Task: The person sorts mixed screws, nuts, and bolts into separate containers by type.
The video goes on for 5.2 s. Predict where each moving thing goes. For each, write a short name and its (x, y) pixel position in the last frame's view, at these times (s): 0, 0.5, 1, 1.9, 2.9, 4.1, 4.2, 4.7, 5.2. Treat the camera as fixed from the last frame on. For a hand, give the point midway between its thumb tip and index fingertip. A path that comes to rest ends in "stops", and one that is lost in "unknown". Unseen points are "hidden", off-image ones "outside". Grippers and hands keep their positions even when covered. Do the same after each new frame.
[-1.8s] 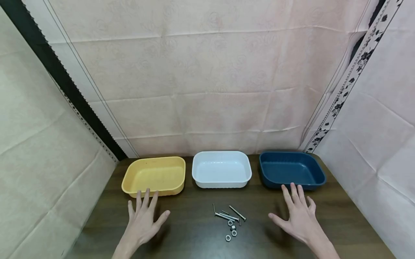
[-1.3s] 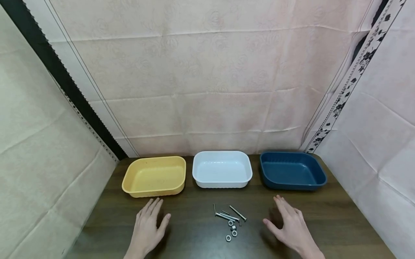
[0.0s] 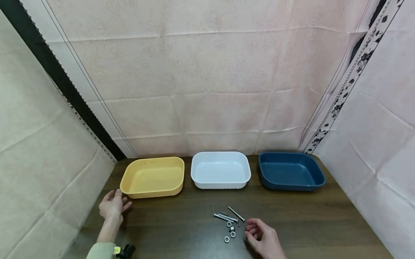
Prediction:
silver hex nut: (233, 235) (233, 235) (233, 235) (233, 235) (237, 233) (205, 196) (201, 194) (184, 187) (177, 184)
right hand: (243, 228) (239, 232) (234, 234) (230, 235) (233, 233) (202, 196) (198, 194) (180, 188) (174, 185)

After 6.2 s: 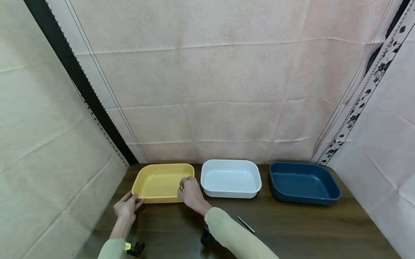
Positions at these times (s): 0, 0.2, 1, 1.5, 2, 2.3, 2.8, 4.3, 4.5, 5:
right hand: (179, 188) (178, 187) (186, 193) (201, 203) (215, 212) (220, 218) (231, 231) (233, 247) stops

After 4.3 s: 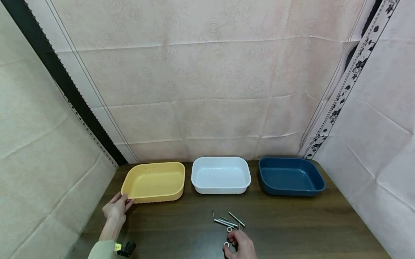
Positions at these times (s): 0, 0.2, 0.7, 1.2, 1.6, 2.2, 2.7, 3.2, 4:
silver hex nut: (226, 245) (226, 245) (226, 245) (227, 246) (228, 247) (224, 237) (215, 227) (206, 219) (189, 204)
right hand: (224, 242) (223, 244) (223, 245) (223, 245) (224, 246) (221, 238) (211, 227) (203, 220) (186, 204)

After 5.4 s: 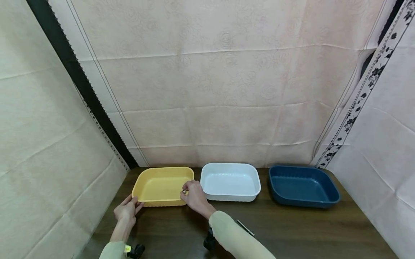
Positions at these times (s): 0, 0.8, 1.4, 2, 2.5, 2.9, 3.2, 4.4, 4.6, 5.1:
right hand: (181, 191) (185, 188) (197, 194) (206, 201) (215, 207) (225, 216) (230, 222) (236, 242) stops

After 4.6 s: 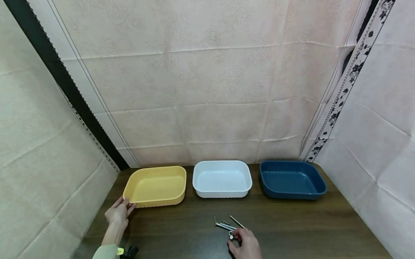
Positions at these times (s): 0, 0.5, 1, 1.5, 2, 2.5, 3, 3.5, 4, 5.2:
silver hex nut: (231, 237) (231, 237) (232, 238) (233, 237) (226, 229) (212, 216) (195, 205) (179, 192) (174, 190) hidden
right hand: (229, 239) (228, 240) (229, 239) (228, 237) (224, 231) (209, 217) (192, 206) (176, 193) (173, 191) (185, 191)

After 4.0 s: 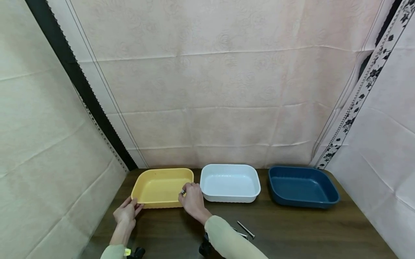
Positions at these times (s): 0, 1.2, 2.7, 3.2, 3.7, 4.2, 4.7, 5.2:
right hand: (181, 193) (192, 193) (229, 222) (239, 236) (237, 241) stops

